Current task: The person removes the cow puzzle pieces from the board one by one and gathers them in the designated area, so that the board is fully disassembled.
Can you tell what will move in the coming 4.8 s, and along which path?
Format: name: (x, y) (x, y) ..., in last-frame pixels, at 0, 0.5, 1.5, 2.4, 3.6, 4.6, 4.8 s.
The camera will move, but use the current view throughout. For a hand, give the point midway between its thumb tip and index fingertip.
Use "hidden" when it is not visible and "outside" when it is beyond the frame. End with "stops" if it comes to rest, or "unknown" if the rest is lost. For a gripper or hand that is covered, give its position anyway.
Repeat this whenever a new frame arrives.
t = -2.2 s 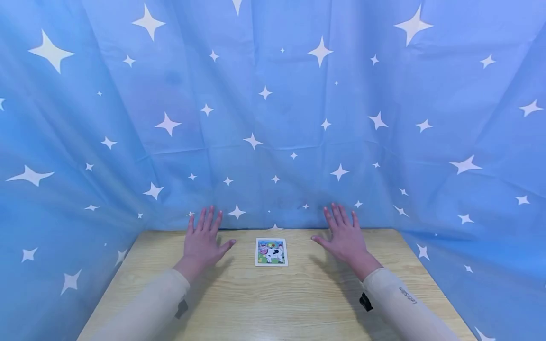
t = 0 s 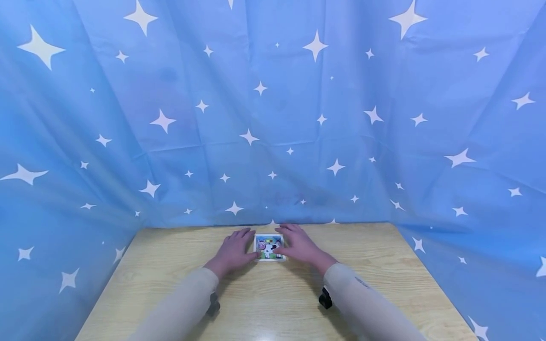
right hand: (282, 240) (275, 241) (264, 242) stops

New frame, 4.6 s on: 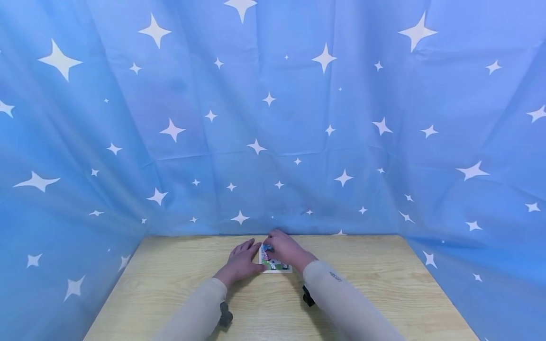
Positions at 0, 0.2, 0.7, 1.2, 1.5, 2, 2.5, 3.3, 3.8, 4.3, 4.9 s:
blue and pink puzzle piece: (269, 248) (269, 247) (273, 244) (280, 241) (283, 242) (291, 242) (298, 243) (299, 246) stops
right hand: (271, 251) (272, 251) (276, 247) (286, 244) (290, 244) (296, 243) (305, 244) (307, 248) (307, 250) (307, 250) (303, 247)

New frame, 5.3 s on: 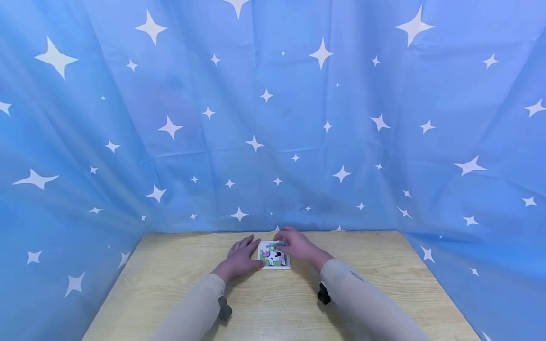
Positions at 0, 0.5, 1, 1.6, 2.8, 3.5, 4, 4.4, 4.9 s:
blue and yellow puzzle piece: (273, 247) (273, 247) (273, 247) (273, 244) (275, 243) (281, 242) (290, 240) (299, 238) (307, 240)
right hand: (283, 246) (276, 249) (276, 251) (276, 249) (278, 246) (284, 244) (295, 241) (305, 239) (313, 241)

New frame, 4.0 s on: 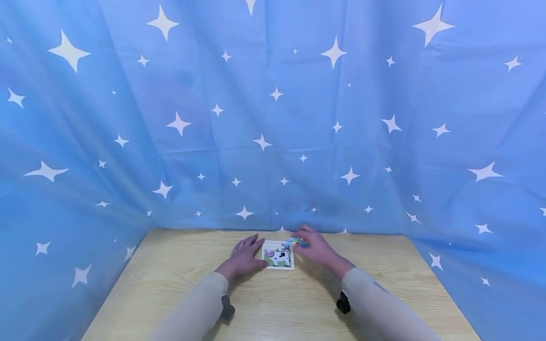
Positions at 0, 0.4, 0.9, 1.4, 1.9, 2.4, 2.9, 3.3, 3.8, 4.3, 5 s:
blue and yellow puzzle piece: (295, 241) (304, 239) (312, 241) (315, 243) (315, 246) (315, 247) (315, 246) (315, 247) (315, 246) (315, 246) hidden
right hand: (300, 242) (310, 241) (318, 243) (322, 244) (324, 249) (323, 250) (323, 250) (323, 249) (319, 247) (312, 246) (297, 245)

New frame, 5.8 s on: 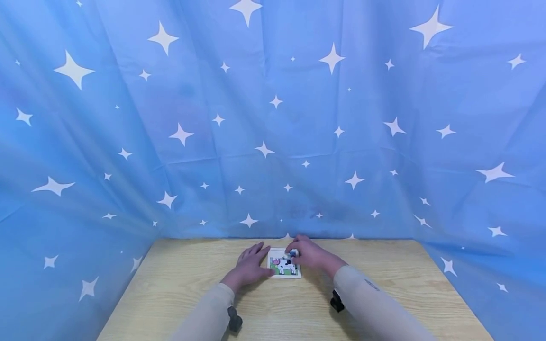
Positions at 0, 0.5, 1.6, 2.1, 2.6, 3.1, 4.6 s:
blue and white puzzle piece: (293, 253) (293, 253) (294, 254) (293, 253) (293, 252) (294, 251) (319, 245)
right hand: (296, 258) (296, 259) (296, 260) (295, 258) (296, 256) (298, 256) (323, 246)

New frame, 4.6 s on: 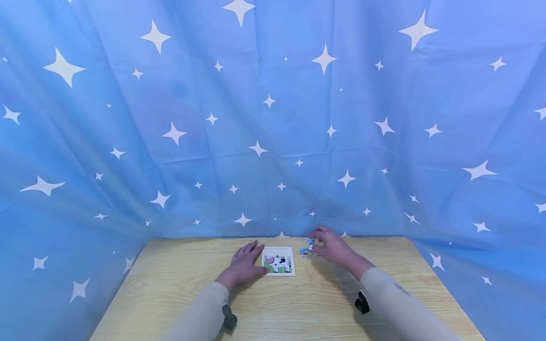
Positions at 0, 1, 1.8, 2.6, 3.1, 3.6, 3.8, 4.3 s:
blue and white puzzle piece: (312, 242) (328, 248) (330, 252) stops
right hand: (316, 243) (333, 249) (337, 254) (336, 254) (335, 253) (315, 250) (305, 250) (281, 255)

